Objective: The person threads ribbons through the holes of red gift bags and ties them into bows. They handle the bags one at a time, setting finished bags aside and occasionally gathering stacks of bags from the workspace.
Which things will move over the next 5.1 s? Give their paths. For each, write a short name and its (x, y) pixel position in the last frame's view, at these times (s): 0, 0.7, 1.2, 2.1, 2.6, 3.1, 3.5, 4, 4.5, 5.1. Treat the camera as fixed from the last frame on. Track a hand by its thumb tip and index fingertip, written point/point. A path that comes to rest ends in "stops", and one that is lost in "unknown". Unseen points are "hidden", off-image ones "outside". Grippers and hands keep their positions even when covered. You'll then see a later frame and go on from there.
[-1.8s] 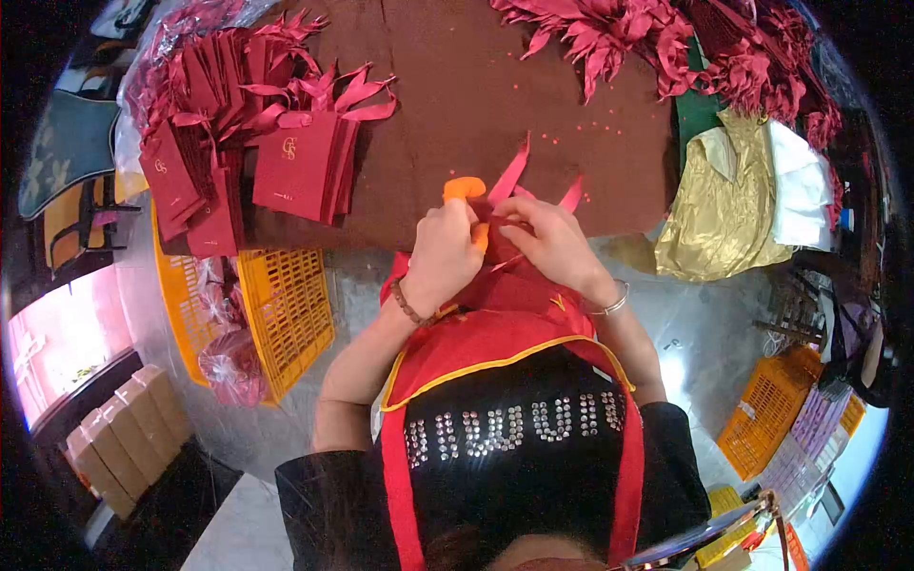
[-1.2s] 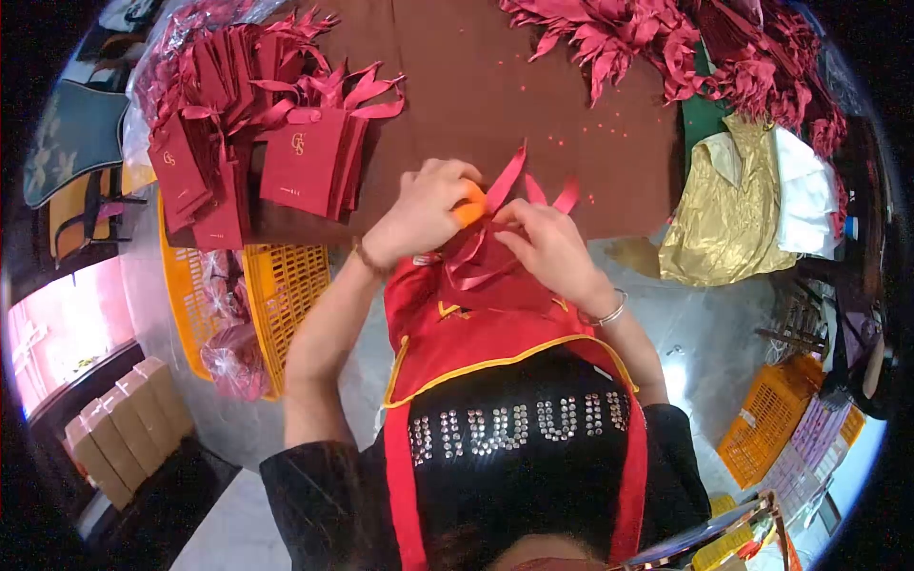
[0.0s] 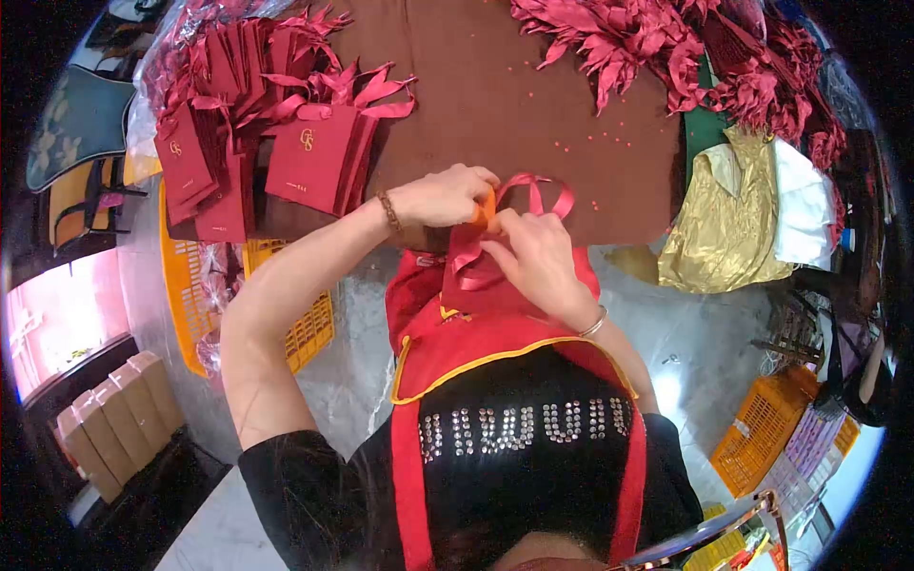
red gift bag with ribbon handles: (486, 274) (502, 267) (499, 270) (510, 213) (282, 120) (321, 148) (320, 145) (308, 151) stops
left hand: (480, 217)/(481, 212) (462, 161)/(480, 173) (397, 132)/(414, 135) (472, 248)/(469, 197) (283, 174)/(268, 130) (344, 184)/(323, 146) (338, 149)/(317, 120) (562, 104)/(565, 89) (538, 79)/(539, 49) (520, 80)/(521, 43)
right hand: (487, 242)/(503, 232) (542, 267)/(572, 239) (525, 285)/(518, 266) (540, 228)/(536, 201) (534, 236)/(526, 224) (528, 236)/(523, 227) (531, 235)/(521, 228) (545, 237)/(535, 229) (582, 181)/(574, 171) (586, 163)/(580, 153)

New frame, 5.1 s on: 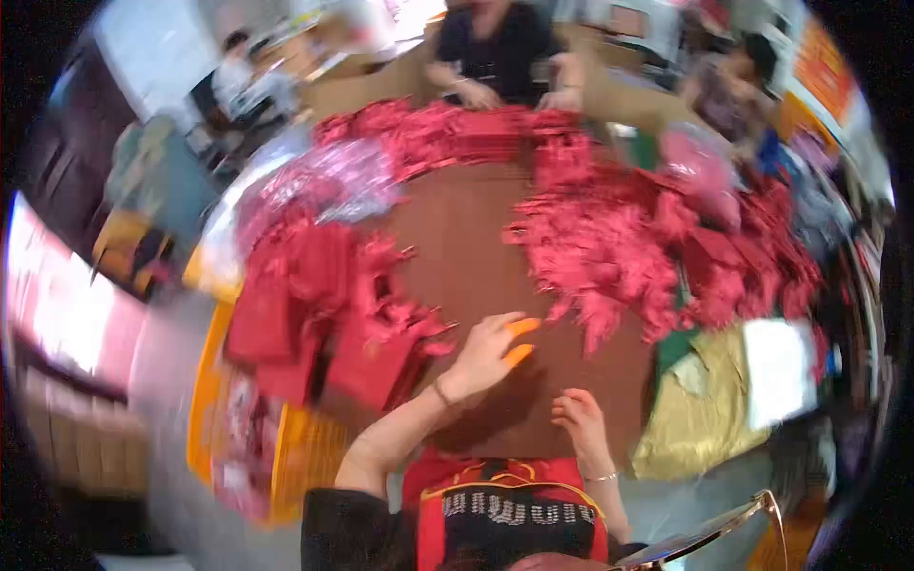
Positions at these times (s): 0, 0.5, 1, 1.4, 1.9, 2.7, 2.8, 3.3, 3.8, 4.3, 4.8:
red gift bag with ribbon handles: (368, 365) (368, 365) (372, 363) (382, 366) (388, 373) hidden hidden hidden (383, 385) (348, 376) (352, 370)
stack of red gift bags: (373, 368) (373, 368) (376, 367) (384, 367) (391, 375) (441, 350) (442, 348) (439, 365) (385, 383) (353, 378) (356, 372)
left hand: (526, 350)/(530, 323) (348, 370)/(326, 359) (363, 369)/(328, 342) (357, 367)/(338, 352) (366, 379)/(354, 353) (410, 398)/(372, 333) (423, 395)/(387, 333) (426, 378)/(399, 338) (364, 390)/(355, 372) (337, 384)/(322, 377) (337, 382)/(309, 381)
right hand: (568, 401)/(565, 393) (500, 408)/(495, 400) (410, 405)/(413, 385) (403, 387)/(414, 369) (416, 396)/(420, 371) (507, 322)/(491, 312) (501, 321)/(481, 312) (497, 333)/(472, 327) (394, 381)/(408, 342) (421, 385)/(422, 364) (453, 384)/(451, 366)

